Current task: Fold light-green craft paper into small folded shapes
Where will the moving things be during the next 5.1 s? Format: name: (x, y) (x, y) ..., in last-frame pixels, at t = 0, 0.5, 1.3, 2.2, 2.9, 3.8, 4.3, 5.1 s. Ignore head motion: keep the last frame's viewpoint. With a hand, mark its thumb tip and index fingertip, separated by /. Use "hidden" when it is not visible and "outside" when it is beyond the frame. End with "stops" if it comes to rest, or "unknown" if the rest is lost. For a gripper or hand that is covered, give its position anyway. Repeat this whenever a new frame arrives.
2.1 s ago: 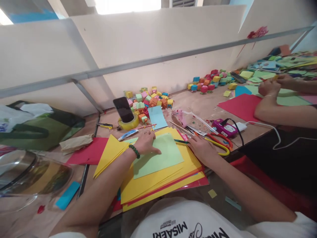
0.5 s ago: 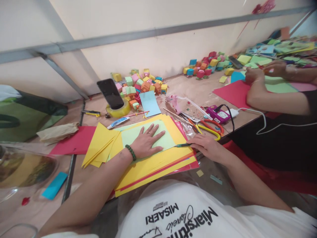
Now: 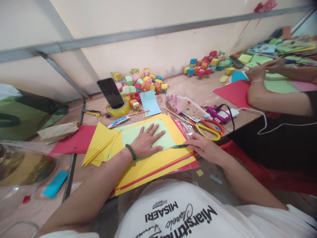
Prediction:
green craft knife: (180, 146) (176, 147) (172, 150) (165, 154) (154, 160) (165, 140) (179, 128) (184, 132)
right hand: (189, 144)/(183, 145) (185, 145)/(179, 146) (181, 147)/(175, 148) (174, 152)/(167, 154) (163, 157)/(157, 158) (176, 146)/(170, 141) (179, 135)/(173, 130) (172, 127)/(164, 117)

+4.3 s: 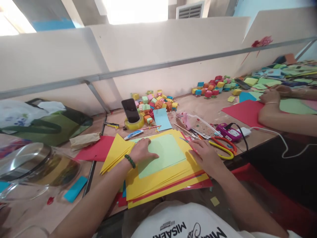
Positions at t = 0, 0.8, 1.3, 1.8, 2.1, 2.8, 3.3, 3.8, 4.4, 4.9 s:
light-green paper sheet: (161, 155) (165, 147) (158, 159) (159, 156) (160, 156) (157, 155) (155, 156) (154, 157) (155, 160) (163, 146)
green craft knife: (191, 143) (196, 147) stops
left hand: (158, 156)/(151, 144) (146, 143)/(149, 147) (150, 177)/(153, 178) (150, 169)/(156, 167) (159, 174)/(159, 154) (153, 172)/(157, 175) (150, 164)/(146, 168) (148, 165)/(145, 170) (146, 158)/(144, 154) (156, 142)/(153, 148)
right hand: (191, 149)/(185, 144) (186, 141)/(180, 132) (177, 166)/(169, 168) (180, 164)/(170, 163) (179, 151)/(172, 146) (177, 165)/(173, 165) (162, 156)/(164, 148) (158, 150)/(160, 148) (156, 151)/(161, 153) (170, 139)/(172, 119)

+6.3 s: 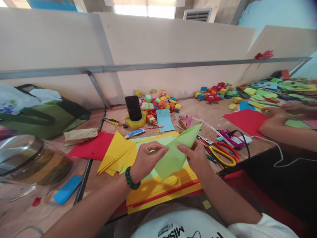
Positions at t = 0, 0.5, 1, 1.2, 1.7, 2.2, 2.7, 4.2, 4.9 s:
light-green paper sheet: (174, 153) (173, 157) (170, 157) (167, 159) (164, 161) (165, 159) (165, 163) (159, 172) (169, 155)
left hand: (170, 148)/(167, 155) (168, 151)/(164, 159) (163, 151)/(157, 156) (163, 151)/(154, 156) (161, 151)/(154, 156) (162, 150)/(154, 156) (160, 153)/(152, 158) (163, 156)/(154, 158) (170, 161)/(166, 154)
right hand: (177, 144)/(180, 133) (190, 137)/(195, 126) (193, 137)/(196, 125) (192, 139)/(194, 125) (194, 140)/(197, 127) (195, 140)/(202, 127) (199, 141)/(205, 128) (189, 141)/(188, 133) (164, 147)/(162, 140)

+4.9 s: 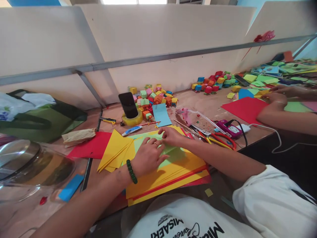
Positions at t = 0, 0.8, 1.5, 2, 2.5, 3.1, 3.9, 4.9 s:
light-green paper sheet: (166, 149) (154, 151) (155, 153) (160, 150) (157, 153) (157, 152) (155, 149) (158, 157)
left hand: (167, 155)/(163, 148) (163, 177)/(160, 163) (161, 176)/(160, 164) (160, 176)/(160, 164) (154, 179)/(153, 166) (153, 178)/(152, 166) (151, 184)/(152, 168) (144, 169)/(154, 165)
right hand: (162, 142)/(159, 136) (163, 143)/(158, 135) (175, 150)/(172, 131) (190, 140)/(182, 129) (188, 154)/(178, 154) (171, 162)/(166, 162) (161, 150)/(160, 138) (176, 165)/(169, 166)

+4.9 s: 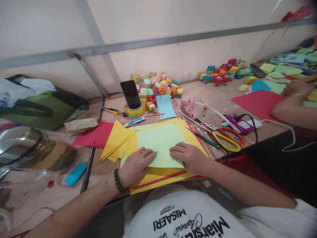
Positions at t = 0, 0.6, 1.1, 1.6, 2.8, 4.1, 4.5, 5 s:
light-green paper sheet: (160, 149) (163, 145) (164, 143) (165, 142) (165, 144) (164, 141) (162, 140) (165, 139)
left hand: (145, 160)/(156, 156) (151, 146)/(142, 152) (152, 146)/(143, 152) (152, 148)/(144, 152) (148, 155)/(157, 154) (144, 158)/(151, 158) (144, 161)/(154, 155) (144, 164)/(155, 154)
right hand: (179, 158)/(171, 158) (174, 149)/(173, 140) (175, 148)/(175, 134) (176, 149)/(175, 133) (177, 149)/(174, 133) (184, 159)/(183, 161) (177, 156)/(172, 160) (200, 159)/(194, 162)

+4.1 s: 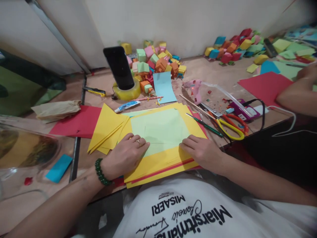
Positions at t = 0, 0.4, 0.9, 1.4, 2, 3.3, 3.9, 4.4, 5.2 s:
green craft knife: (207, 126) (207, 126) (207, 126) (207, 126) (198, 122) (190, 134) (189, 137) (186, 138) (181, 142)
left hand: (140, 149)/(147, 149) (140, 153)/(151, 145) (140, 157)/(152, 145) (142, 155)/(151, 146) (164, 135)/(159, 122) (169, 137)/(175, 128) unknown
right hand: (185, 149)/(183, 150) (179, 147)/(172, 151) (201, 148)/(195, 152) (173, 149)/(168, 148) (206, 126)/(206, 127) (199, 132)/(192, 133) (198, 135)/(191, 135) (196, 137)/(189, 136) (191, 140)/(184, 141)

